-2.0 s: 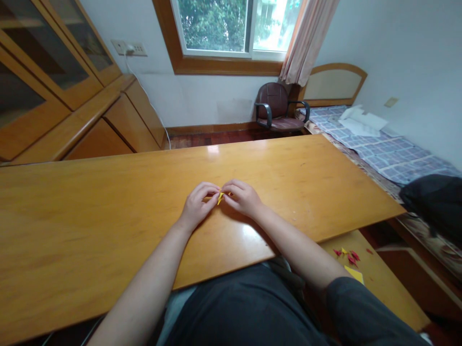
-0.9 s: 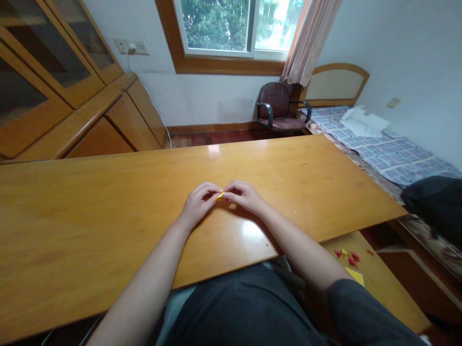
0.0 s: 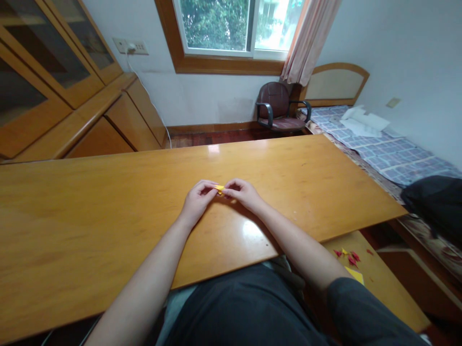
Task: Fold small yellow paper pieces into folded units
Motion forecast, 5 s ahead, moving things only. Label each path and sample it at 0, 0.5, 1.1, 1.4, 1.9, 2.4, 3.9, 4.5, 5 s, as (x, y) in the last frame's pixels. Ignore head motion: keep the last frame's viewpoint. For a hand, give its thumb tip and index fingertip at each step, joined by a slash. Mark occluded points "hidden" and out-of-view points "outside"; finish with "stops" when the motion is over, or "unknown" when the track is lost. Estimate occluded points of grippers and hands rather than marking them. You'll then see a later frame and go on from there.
small yellow folded paper: (219, 188) (220, 189) (218, 189) (218, 189) (218, 189) (220, 188) (218, 193) (217, 194) (218, 198)
left hand: (217, 190)/(217, 190) (219, 189)/(218, 192) (215, 186)/(216, 188) (214, 186)/(215, 188) (219, 191)/(218, 190) (218, 190)/(218, 189) (217, 188)/(221, 188) (215, 189)/(216, 178) (219, 192)/(216, 176)

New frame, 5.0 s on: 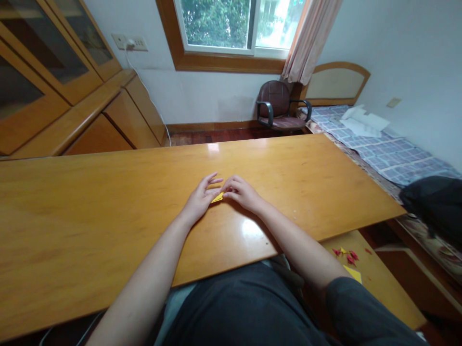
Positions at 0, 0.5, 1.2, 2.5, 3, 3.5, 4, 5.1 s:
small yellow folded paper: (218, 197) (222, 187) (222, 187) (221, 188) (220, 186) (219, 185) (222, 186) (222, 190)
left hand: (219, 191)/(216, 175) (219, 192)/(220, 186) (222, 194)/(220, 190) (219, 190)/(216, 188) (216, 187)/(216, 185) (215, 186)/(214, 185) (219, 189)/(215, 185) (224, 191)/(223, 195)
right hand: (223, 195)/(223, 194) (227, 189)/(227, 191) (224, 193)/(224, 193) (226, 188)/(226, 189) (228, 187)/(225, 188) (228, 190)/(224, 189) (225, 190)/(225, 184) (225, 188)/(226, 191)

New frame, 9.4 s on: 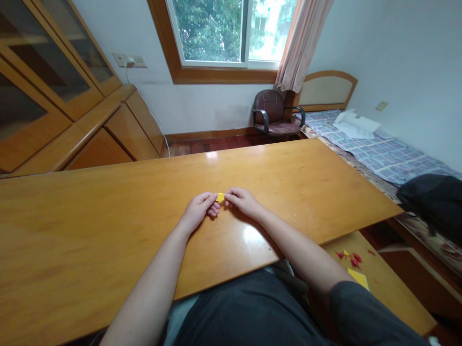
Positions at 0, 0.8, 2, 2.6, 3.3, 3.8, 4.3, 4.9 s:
left hand: (219, 195)/(217, 205) (221, 200)/(219, 200) (219, 197)/(218, 203) (216, 194)/(214, 200) (214, 194)/(213, 194) (220, 200)/(218, 204) (219, 198)/(217, 205) (215, 196)/(214, 201)

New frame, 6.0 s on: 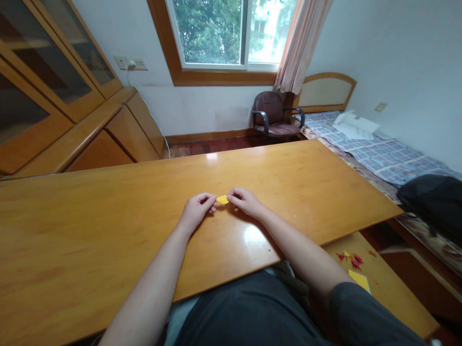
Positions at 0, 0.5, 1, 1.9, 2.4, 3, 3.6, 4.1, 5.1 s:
left hand: (217, 197)/(216, 203) (219, 203)/(223, 198) (220, 203)/(222, 201) (224, 203)/(224, 208) (218, 198)/(216, 205) stops

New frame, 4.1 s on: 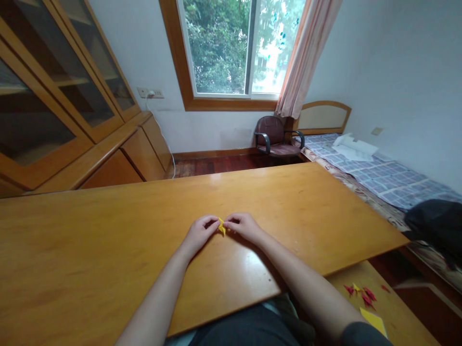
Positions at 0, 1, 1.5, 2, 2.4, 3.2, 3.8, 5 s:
small yellow folded paper: (222, 227) (223, 224) (223, 222) (222, 221) (222, 218) (220, 212) (220, 216) (222, 219)
left hand: (221, 222)/(221, 225) (222, 222)/(221, 221) (222, 223)/(223, 226) (220, 223)/(221, 228) (220, 221)/(221, 220) (217, 211)/(218, 209) (218, 217)/(217, 209) (224, 224)/(222, 227)
right hand: (224, 224)/(223, 227) (225, 223)/(225, 227) (226, 221)/(226, 224) (225, 223)/(225, 226) (225, 219)/(225, 223) (223, 213)/(224, 217) (222, 217)/(224, 221) (224, 214)/(225, 217)

